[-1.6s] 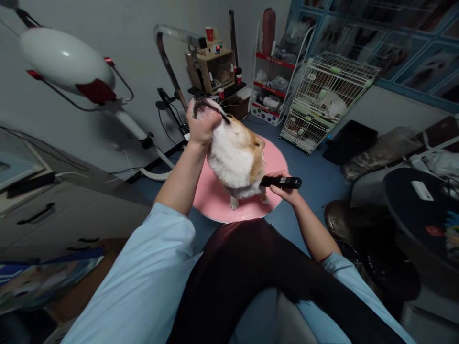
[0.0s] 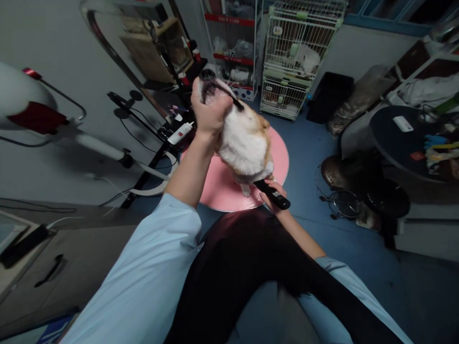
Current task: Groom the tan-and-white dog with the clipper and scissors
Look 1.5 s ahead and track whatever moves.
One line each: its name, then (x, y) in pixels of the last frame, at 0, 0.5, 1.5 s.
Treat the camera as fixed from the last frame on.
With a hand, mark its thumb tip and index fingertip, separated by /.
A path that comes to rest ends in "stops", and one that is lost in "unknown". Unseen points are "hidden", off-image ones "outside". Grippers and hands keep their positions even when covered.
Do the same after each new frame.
tan-and-white dog: (245, 145) (246, 147) (255, 148)
black electric clipper: (273, 194) (266, 202) (255, 188)
left hand: (231, 91)/(211, 85) (243, 92)/(221, 88) (282, 96)/(275, 78)
right hand: (260, 194)/(267, 187) (254, 197)/(261, 192) (244, 188)/(254, 181)

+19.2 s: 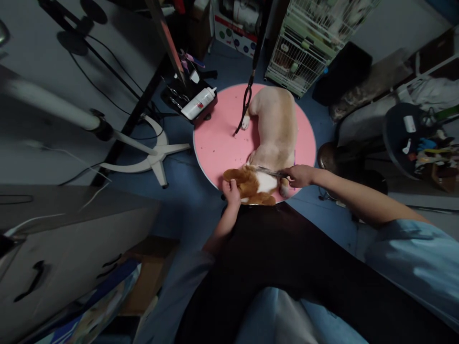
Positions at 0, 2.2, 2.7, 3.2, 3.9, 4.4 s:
silver grooming scissors: (276, 174) hidden (275, 172) (276, 178) (271, 185) (268, 186)
left hand: (232, 177)/(232, 178) (236, 184)/(237, 187) (233, 180)/(233, 181) unknown

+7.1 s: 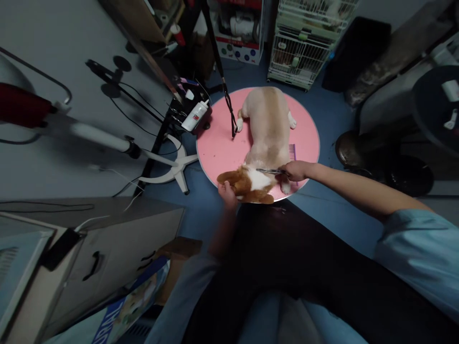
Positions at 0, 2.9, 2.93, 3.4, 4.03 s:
silver grooming scissors: (273, 171) hidden hidden (268, 164) (271, 181)
left hand: (225, 179)/(225, 178) (252, 206)/(250, 208) (252, 205)/(249, 207) (246, 198)/(246, 198) (245, 175)/(244, 183)

